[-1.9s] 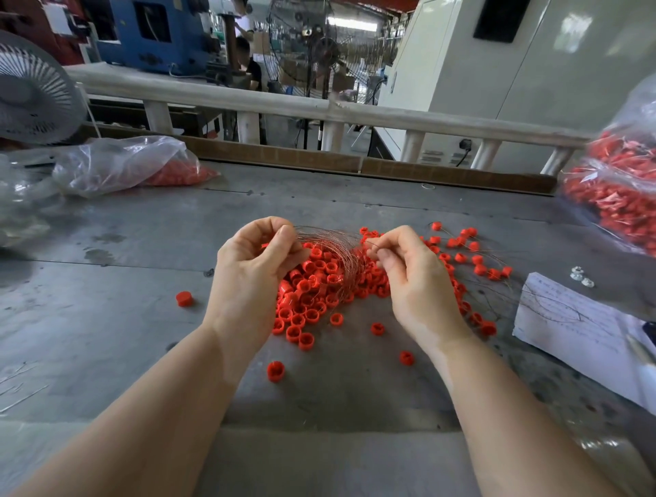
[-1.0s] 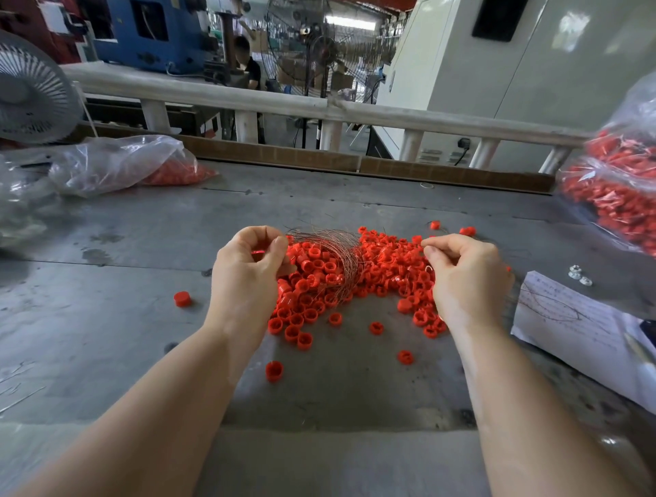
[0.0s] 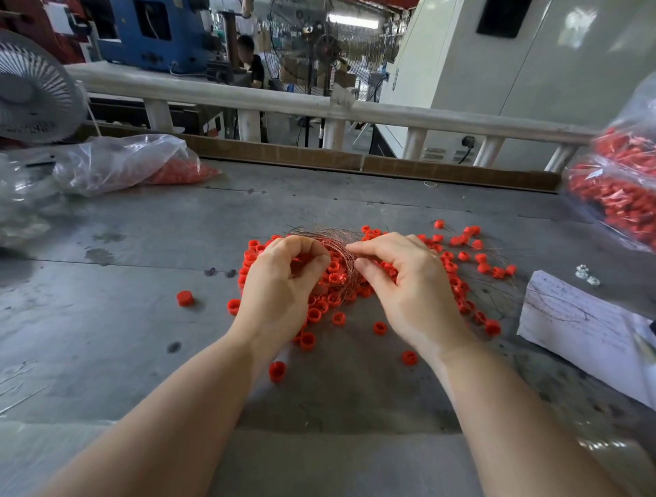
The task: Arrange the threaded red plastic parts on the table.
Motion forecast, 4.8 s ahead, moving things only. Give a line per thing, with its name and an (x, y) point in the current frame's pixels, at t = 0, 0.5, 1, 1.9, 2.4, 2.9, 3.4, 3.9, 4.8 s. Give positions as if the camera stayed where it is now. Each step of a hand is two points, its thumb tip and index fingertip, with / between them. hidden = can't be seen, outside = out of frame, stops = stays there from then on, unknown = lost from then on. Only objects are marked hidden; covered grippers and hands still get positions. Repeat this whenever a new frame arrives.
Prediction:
thin copper wire strand: (351, 253) (345, 266) (345, 264) (354, 249) (353, 250) (352, 252) (353, 252) (354, 251) (349, 255)
left hand: (325, 256)/(330, 260) (334, 260)/(338, 261) (333, 258)/(339, 259) (332, 251)/(340, 244) (333, 248)/(332, 255) (337, 261)/(342, 241) (336, 262)/(345, 240) (336, 258)/(345, 238) (333, 261)/(345, 244)
right hand: (355, 259)/(344, 248) (347, 269)/(344, 266) (346, 264)/(340, 263) (357, 247)/(353, 253) (355, 248)/(351, 255) (355, 250)/(349, 257) (355, 248)/(352, 255) (356, 247)/(352, 254) (353, 254)/(343, 255)

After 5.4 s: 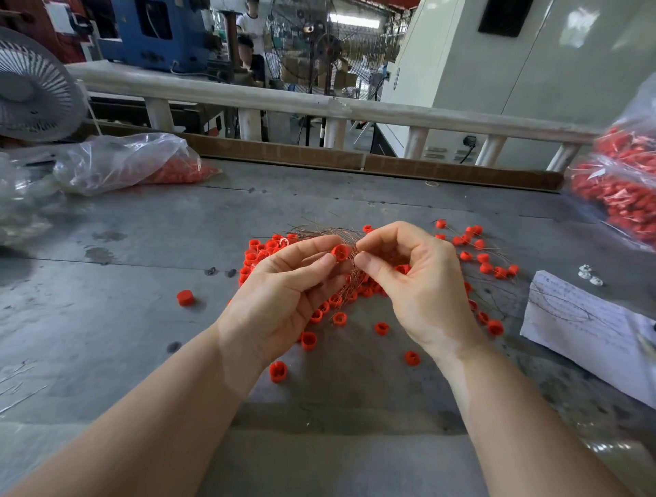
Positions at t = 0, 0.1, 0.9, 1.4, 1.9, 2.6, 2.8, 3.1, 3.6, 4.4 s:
left hand: (335, 262)/(347, 243) (335, 263)/(345, 242) (337, 265)/(351, 244) (334, 259)/(353, 245) (339, 266)/(355, 248) (342, 266)/(358, 243) (344, 266)/(361, 245) (344, 264)/(363, 243) (338, 255)/(357, 245) (339, 255)/(356, 244)
right hand: (350, 254)/(355, 250) (352, 251)/(357, 247) (346, 264)/(362, 254) (347, 265)/(362, 259) (349, 265)/(365, 259) (358, 257)/(369, 251) (363, 252)/(368, 252) (362, 254)/(368, 253) (359, 250)/(365, 251) (356, 249)/(355, 247)

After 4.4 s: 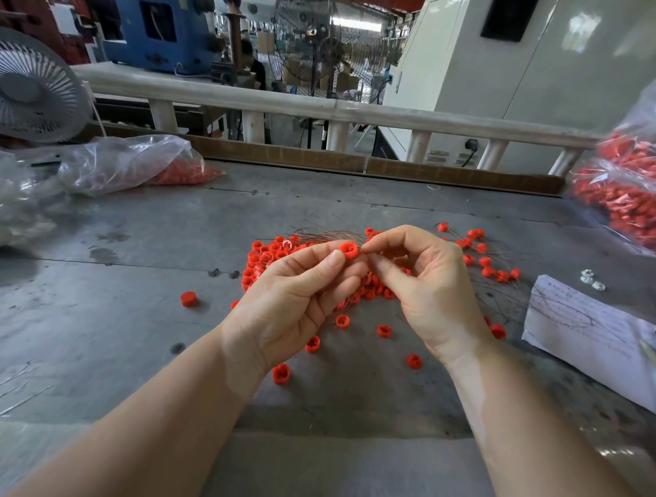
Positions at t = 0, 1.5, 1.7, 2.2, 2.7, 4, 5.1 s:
red plastic cap: (350, 250) (338, 245) (338, 247) (340, 248) (343, 245) (336, 252) (354, 256)
left hand: (343, 258)/(361, 247) (333, 251)/(350, 240) (333, 252)/(352, 243) (336, 253)/(353, 247) (339, 249)/(358, 241) (331, 256)/(342, 247) (348, 261)/(363, 254)
right hand: (360, 252)/(359, 250) (372, 253)/(359, 246) (374, 252)/(360, 249) (371, 254)/(356, 250) (355, 261)/(364, 245) (420, 287)/(416, 288) (387, 256)/(383, 247)

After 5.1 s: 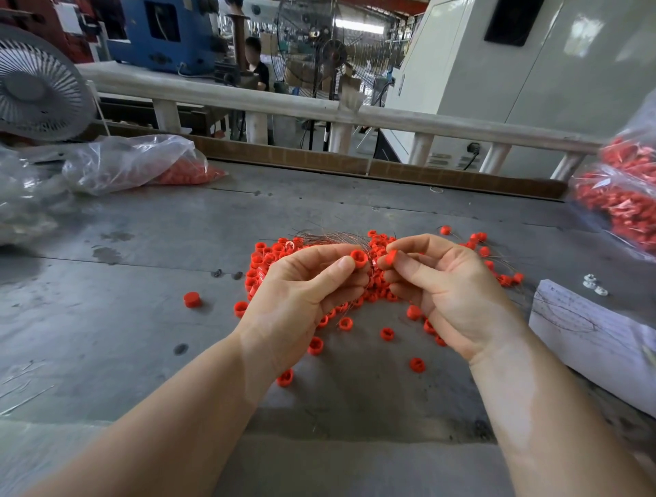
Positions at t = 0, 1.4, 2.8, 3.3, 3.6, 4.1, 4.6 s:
small red plastic insert: (386, 259) (388, 254) (386, 246) (372, 252) stops
left hand: (353, 264)/(368, 257) (357, 267)/(370, 258) (352, 265)/(365, 249) (356, 267)/(365, 256) (359, 271)/(368, 256) (355, 267)/(366, 249) (345, 258)/(361, 242)
right hand: (391, 259)/(388, 250) (388, 256)/(394, 246) (390, 256)/(388, 250) (372, 265)/(372, 256) (373, 265)/(375, 254) (373, 265)/(371, 254) (367, 257)/(373, 256)

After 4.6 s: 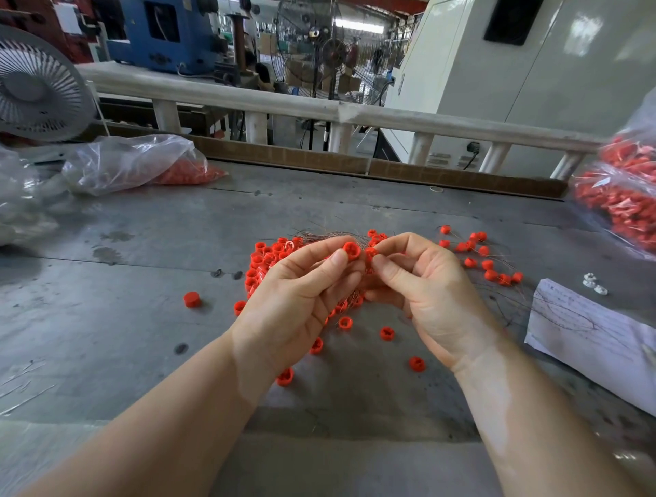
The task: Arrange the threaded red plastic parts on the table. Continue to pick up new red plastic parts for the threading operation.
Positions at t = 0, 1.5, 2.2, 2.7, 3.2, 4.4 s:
red plastic cap: (351, 250) (357, 258) stops
left hand: (345, 257)/(361, 242) (351, 268)/(368, 247) (353, 267)/(370, 250) (353, 268)/(368, 252) (356, 270)/(370, 252) (351, 268)/(365, 251)

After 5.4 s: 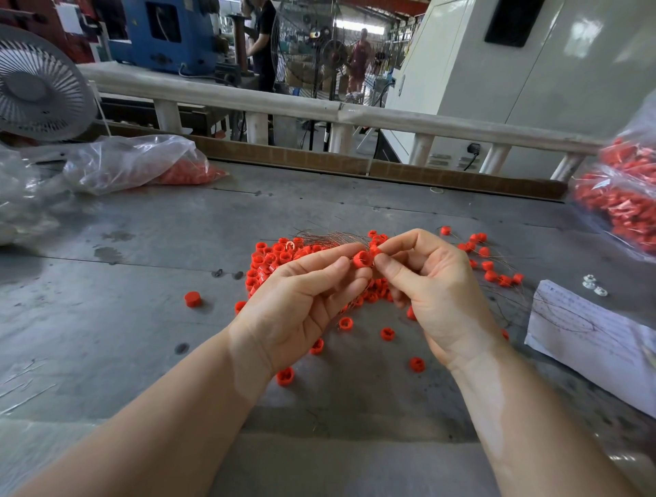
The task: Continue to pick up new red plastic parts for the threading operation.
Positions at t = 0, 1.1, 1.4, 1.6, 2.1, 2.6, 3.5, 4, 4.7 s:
red plastic cap: (363, 259) (360, 259) (359, 258) (361, 257) (358, 253) (354, 249) (356, 257) stops
thin copper wire strand: (374, 260) (372, 260) (371, 259) (372, 258) (371, 255) (369, 254) (366, 266) (360, 266) (359, 269)
small red plastic insert: (375, 250) (371, 253) (371, 251) hidden hidden hidden (370, 249) (360, 254) (358, 257)
left hand: (349, 269)/(369, 248) (352, 270)/(369, 251) (352, 273)/(370, 250) (354, 271)/(372, 248) (352, 267)/(371, 244) (350, 259)/(367, 241) (352, 262)/(358, 243) stops
right hand: (371, 255)/(378, 254) (366, 257)/(371, 258) (365, 257)/(372, 257) (364, 255)/(371, 257) (368, 261)/(366, 257) (369, 263)/(364, 257) (363, 251)/(367, 247) (357, 258)/(359, 254) (361, 262)/(360, 260)

